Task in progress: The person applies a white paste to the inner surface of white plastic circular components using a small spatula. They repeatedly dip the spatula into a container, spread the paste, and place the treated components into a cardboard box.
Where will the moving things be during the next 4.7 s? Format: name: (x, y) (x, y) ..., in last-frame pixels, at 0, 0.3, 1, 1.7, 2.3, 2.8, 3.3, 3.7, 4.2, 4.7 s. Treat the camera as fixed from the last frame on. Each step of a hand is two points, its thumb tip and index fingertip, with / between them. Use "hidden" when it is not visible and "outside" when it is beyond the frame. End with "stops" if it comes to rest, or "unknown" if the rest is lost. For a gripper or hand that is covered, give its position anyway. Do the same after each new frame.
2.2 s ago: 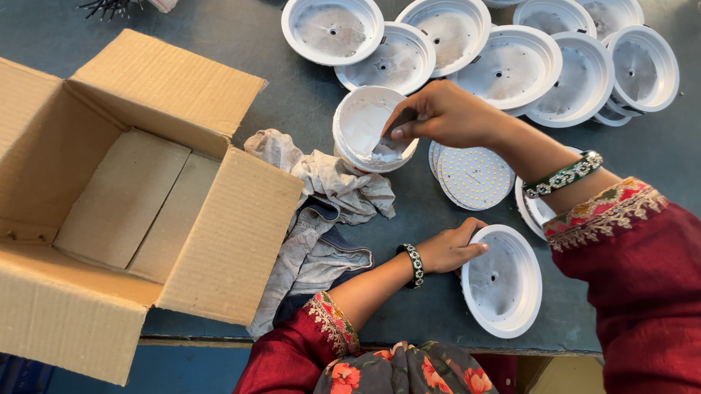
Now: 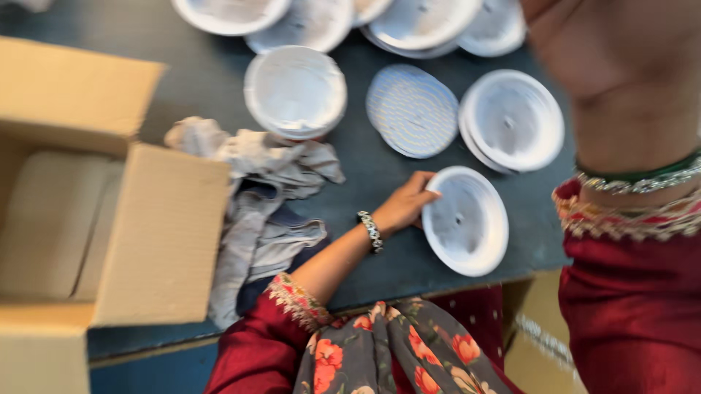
small metal spatula: hidden hidden (456, 193) (454, 192) (441, 214) (461, 241) (493, 210) (479, 236) (471, 204) (474, 201)

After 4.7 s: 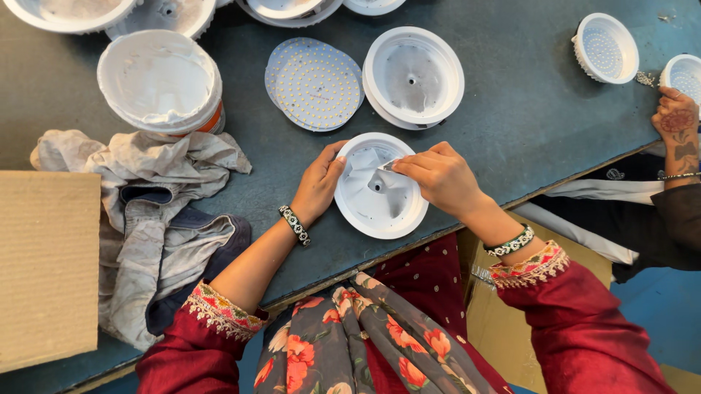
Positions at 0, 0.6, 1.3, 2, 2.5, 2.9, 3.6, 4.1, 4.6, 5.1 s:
small metal spatula: (389, 166) (393, 208) (392, 188) (375, 174) (380, 210) (385, 176) (445, 181) (451, 189) (442, 185) (445, 184)
round LED board with metal back: (319, 89) (319, 89) (319, 89) (319, 89) (319, 89) (319, 89) (319, 89) (309, 80) (316, 80) (344, 75)
left hand: (343, 158)/(351, 144) (343, 158)/(350, 144) (342, 156)/(349, 144) (342, 156)/(350, 143) (342, 154)/(348, 142) (342, 154)/(348, 141) (358, 121)/(332, 50) (339, 104)/(306, 37) (344, 100)/(310, 36) (364, 68)/(337, 6)
right hand: (413, 170)/(398, 167) (406, 210)/(396, 201) (400, 194)/(388, 187) (386, 183)/(375, 176) (398, 210)/(382, 204) (401, 180)/(392, 176) (451, 183)/(449, 175) (461, 189)/(460, 184) (453, 185)/(451, 181) (454, 184)/(452, 177)

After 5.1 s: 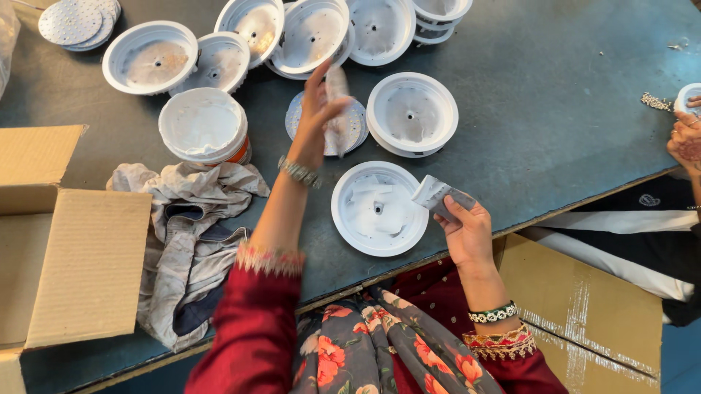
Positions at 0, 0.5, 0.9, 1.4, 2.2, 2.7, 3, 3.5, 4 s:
small metal spatula: (441, 197) (334, 181) (329, 200) (348, 119) (194, 131) (184, 105) (236, 42) (308, 129) (305, 133)
round LED board with metal back: (336, 109) (325, 171) (313, 168) (312, 170) (325, 182) (326, 179) (309, 168) (309, 166) (316, 168)
left hand: (350, 102)/(329, 58) (298, 180)/(304, 120) (295, 181)/(282, 127) (260, 171)/(299, 123) (278, 178)/(326, 142) (276, 174)/(323, 138) (257, 164)/(296, 125) (265, 171)/(294, 119) (278, 171)/(302, 122)
right hand: (450, 196)/(447, 190) (354, 197)/(343, 181) (353, 216)/(337, 202) (374, 138)/(360, 125) (203, 132)/(187, 127) (196, 102)/(178, 99) (249, 47)/(236, 36) (323, 132)/(313, 121) (322, 149)/(311, 136)

